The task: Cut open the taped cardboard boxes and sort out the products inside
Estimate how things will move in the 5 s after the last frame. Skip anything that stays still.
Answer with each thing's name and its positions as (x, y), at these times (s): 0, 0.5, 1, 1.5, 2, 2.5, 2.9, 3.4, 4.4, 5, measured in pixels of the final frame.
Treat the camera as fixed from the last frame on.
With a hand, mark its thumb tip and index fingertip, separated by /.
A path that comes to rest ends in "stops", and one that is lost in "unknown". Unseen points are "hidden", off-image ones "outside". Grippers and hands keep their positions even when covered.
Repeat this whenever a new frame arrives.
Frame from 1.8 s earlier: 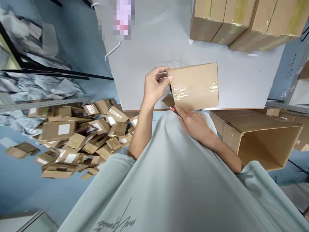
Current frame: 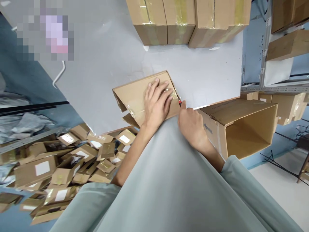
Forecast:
taped brown cardboard box: (145, 98) (150, 99) (146, 100) (147, 99) (147, 99) (148, 100) (149, 101) (147, 100) (154, 96) (160, 95)
red and black utility knife: (181, 103) (200, 90) (192, 86) (205, 82) (206, 87) stops
left hand: (173, 98)/(173, 90) (149, 100)/(144, 88) (132, 110)/(116, 99) (132, 108)/(118, 98) (133, 108)/(120, 97) (135, 109)/(121, 100) (135, 110)/(121, 100) (132, 110)/(119, 101) unknown
right hand: (180, 109)/(179, 98) (198, 95)/(199, 87) (192, 89)/(191, 84) (196, 88)/(196, 81) (178, 94)/(174, 89) (176, 97)/(172, 92) (178, 97)/(171, 94) (175, 100)/(172, 95) (183, 89)/(183, 88) (204, 88)/(208, 83)

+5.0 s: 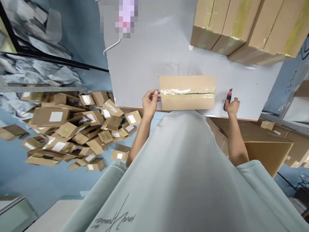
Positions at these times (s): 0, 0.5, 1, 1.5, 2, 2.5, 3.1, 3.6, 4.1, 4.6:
taped brown cardboard box: (187, 93) (188, 91) (187, 91) (182, 91) (179, 92) (178, 92) (178, 93) (178, 93) (178, 93) (184, 93)
red and black utility knife: (228, 101) (231, 91) (225, 86) (215, 86) (168, 95) (165, 95) (162, 96) (159, 96) (174, 95) (201, 96)
left hand: (159, 90)/(159, 92) (166, 99)/(160, 96) (165, 100)/(162, 99) (165, 100)/(164, 97) (166, 100)/(166, 99) (166, 99)/(166, 99) (166, 99)/(165, 100) (166, 99)/(164, 100) (163, 100)/(163, 100) (161, 101)/(158, 102)
right hand: (226, 100)/(232, 98) (225, 93)/(226, 92) (218, 89)/(221, 90) (208, 93)/(213, 91) (169, 97)/(176, 94) (167, 97)/(174, 95) (159, 102)/(168, 97) (160, 100)/(168, 98) (170, 99)/(178, 97) (204, 97)/(207, 96)

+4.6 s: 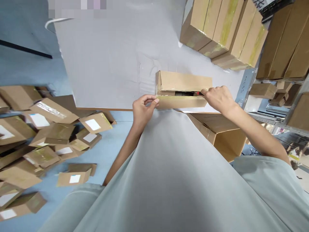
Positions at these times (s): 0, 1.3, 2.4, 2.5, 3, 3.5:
taped brown cardboard box: (183, 91) (181, 94) (195, 95) (195, 94) (197, 95) (192, 94)
red and black utility knife: (198, 93) (197, 97) (208, 98) (206, 98) (210, 102) (209, 96)
left hand: (160, 99)/(155, 100) (158, 103)/(155, 107) (170, 102)/(168, 104) (170, 101)/(169, 103) (192, 96)/(191, 103) (191, 92)/(191, 96)
right hand: (201, 95)/(202, 94) (201, 97)/(197, 95) (208, 98)/(209, 100) (207, 99)/(207, 100) (209, 103)/(204, 100) (209, 98)/(206, 98)

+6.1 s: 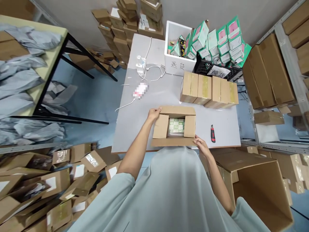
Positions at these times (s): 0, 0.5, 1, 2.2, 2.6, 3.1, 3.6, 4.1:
taped brown cardboard box: (175, 127) (174, 125) (172, 133) (173, 133) (175, 131) stops
green checkered sudoku game box: (177, 126) (177, 126) (177, 126) (177, 126) (177, 126) (180, 126) (180, 127) (183, 127)
left hand: (162, 108)/(160, 112) (161, 111)/(158, 107) (172, 137)/(176, 137) (168, 140)/(172, 138) (179, 135)/(177, 130) (173, 127)/(172, 126) (176, 123)/(173, 124) (181, 123)/(180, 125)
right hand: (194, 140)/(192, 142) (190, 141)/(191, 130) (177, 138)/(177, 134) (193, 139)/(193, 135) (186, 138)/(186, 134) (180, 143)/(179, 138) (182, 142)/(181, 137) (180, 141)/(179, 138)

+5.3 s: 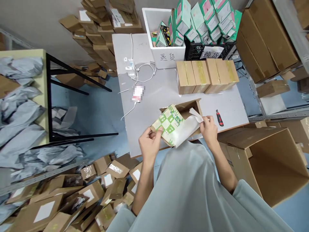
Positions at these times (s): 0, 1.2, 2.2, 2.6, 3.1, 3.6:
green checkered sudoku game box: (169, 124) (187, 77) (201, 76) (196, 80) (183, 77) (196, 80)
white foam wrapping sleeve: (187, 128) (196, 118) stops
left hand: (162, 128)/(160, 129) (190, 98)/(175, 97) (196, 102)/(197, 94) (178, 95)/(180, 94) (182, 91)/(181, 90) (192, 95)/(184, 85)
right hand: (204, 122)/(201, 119) (206, 88)/(198, 73) (194, 84)/(195, 81) (210, 83)/(202, 80) (198, 83)/(197, 75) (206, 82)/(199, 80)

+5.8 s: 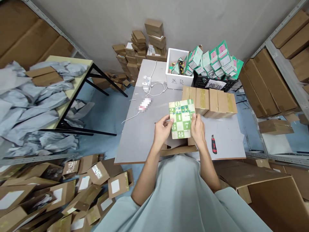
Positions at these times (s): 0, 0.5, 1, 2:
green checkered sudoku game box: (182, 119) (172, 128) (172, 126) (170, 75)
right hand: (193, 114)/(190, 119) (161, 133)/(161, 129) (176, 133)/(177, 126) (175, 84)/(175, 82)

